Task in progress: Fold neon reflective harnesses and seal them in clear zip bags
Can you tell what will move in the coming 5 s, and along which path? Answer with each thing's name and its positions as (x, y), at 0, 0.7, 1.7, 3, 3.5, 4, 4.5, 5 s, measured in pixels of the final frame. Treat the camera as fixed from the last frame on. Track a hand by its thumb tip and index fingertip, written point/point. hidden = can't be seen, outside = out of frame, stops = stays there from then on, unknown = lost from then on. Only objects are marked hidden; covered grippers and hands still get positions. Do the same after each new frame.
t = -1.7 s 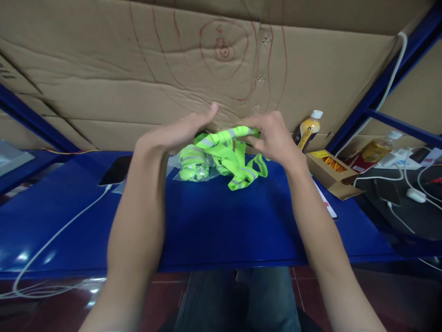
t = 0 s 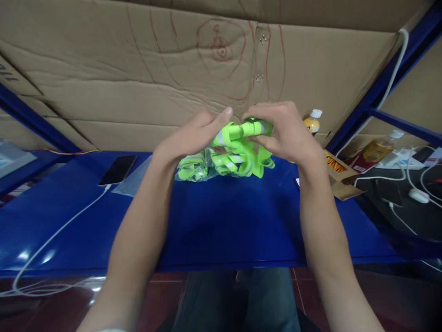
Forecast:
neon reflective harness: (243, 146) (230, 139) (231, 140) (234, 181) (242, 179) (238, 186) (234, 184) (238, 187)
right hand: (244, 139)/(240, 131) (233, 153)/(235, 136) (232, 156)/(228, 124) (232, 190)/(238, 167) (238, 201)/(242, 190) (231, 200)/(240, 193) (230, 195)/(236, 181) (236, 180)/(237, 180)

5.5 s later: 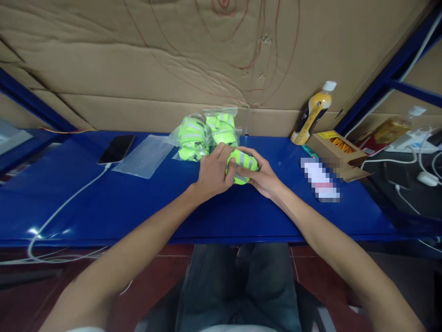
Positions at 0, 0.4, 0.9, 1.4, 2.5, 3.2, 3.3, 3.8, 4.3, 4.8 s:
neon reflective harness: (241, 166) (235, 161) (239, 166) (239, 162) (260, 145) (259, 149) (259, 148) (267, 152) (258, 153) (254, 155)
clear zip bag: (146, 156) (146, 156) (146, 156) (146, 156) (199, 118) (193, 177) (193, 177) (218, 142) (214, 138) (215, 144)
left hand: (236, 157)/(236, 152) (237, 148)/(231, 136) (238, 153)/(236, 137) (167, 117)/(158, 121) (199, 134)/(198, 136) (242, 172)/(224, 176) (237, 173)/(224, 178) (239, 161)/(232, 169) (235, 157)/(232, 162) (232, 155)/(230, 163)
right hand: (233, 171)/(238, 152) (236, 168)/(239, 154) (238, 169)/(238, 156) (237, 170)/(239, 155) (263, 149)/(260, 138) (259, 153)/(259, 143) (259, 153)/(259, 144) (274, 158)/(263, 144) (258, 156)/(258, 147) (254, 156)/(253, 150)

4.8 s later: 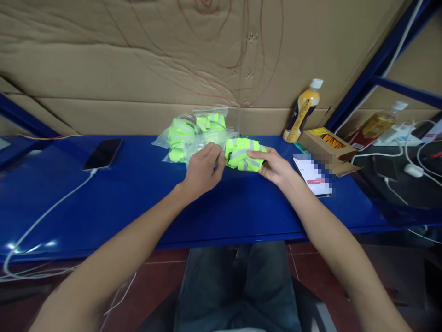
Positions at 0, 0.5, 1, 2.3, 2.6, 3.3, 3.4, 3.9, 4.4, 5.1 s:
neon reflective harness: (245, 154) (244, 154) (241, 157) (236, 166) (235, 167) (199, 170) (198, 158) (213, 170) (216, 172) (222, 165)
clear zip bag: (204, 144) (204, 157) (209, 162) (191, 163) (196, 160) (201, 172) (218, 167) (215, 165) (217, 166) (220, 159)
left hand: (223, 155)/(221, 163) (224, 167)/(229, 152) (225, 175)/(233, 141) (232, 178)/(233, 149) (233, 176)/(238, 155) (237, 179)/(247, 156) (242, 185)/(243, 145) (233, 160)/(218, 157) (218, 134)/(213, 150) (211, 131)/(212, 140)
right hand: (244, 154)/(244, 148) (239, 158)/(242, 146) (240, 157)/(241, 150) (230, 172)/(239, 160) (224, 173)/(235, 163) (223, 177)/(232, 182) (221, 172)/(233, 175) (238, 145)/(240, 141) (237, 150)/(239, 150) (247, 142)/(249, 146)

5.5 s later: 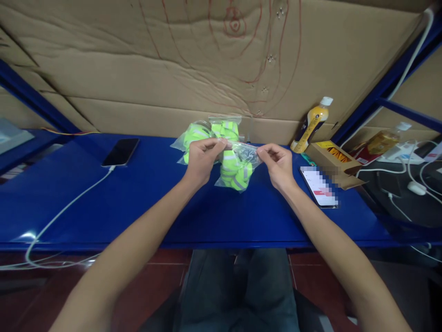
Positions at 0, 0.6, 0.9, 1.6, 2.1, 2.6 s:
neon reflective harness: (235, 170) (237, 174) (239, 176) (240, 171) (259, 139) (267, 153)
clear zip bag: (237, 165) (237, 170) (239, 171) (240, 167) (261, 135) (268, 152)
left hand: (231, 140)/(231, 147) (246, 154)/(241, 154) (250, 158)/(243, 158) (234, 139)/(232, 155) (224, 138)/(222, 126) (227, 151)/(220, 129)
right hand: (256, 149)/(257, 155) (246, 154)/(249, 158) (243, 159)/(247, 162) (257, 145)/(252, 154) (262, 143)/(264, 144) (256, 156)/(265, 141)

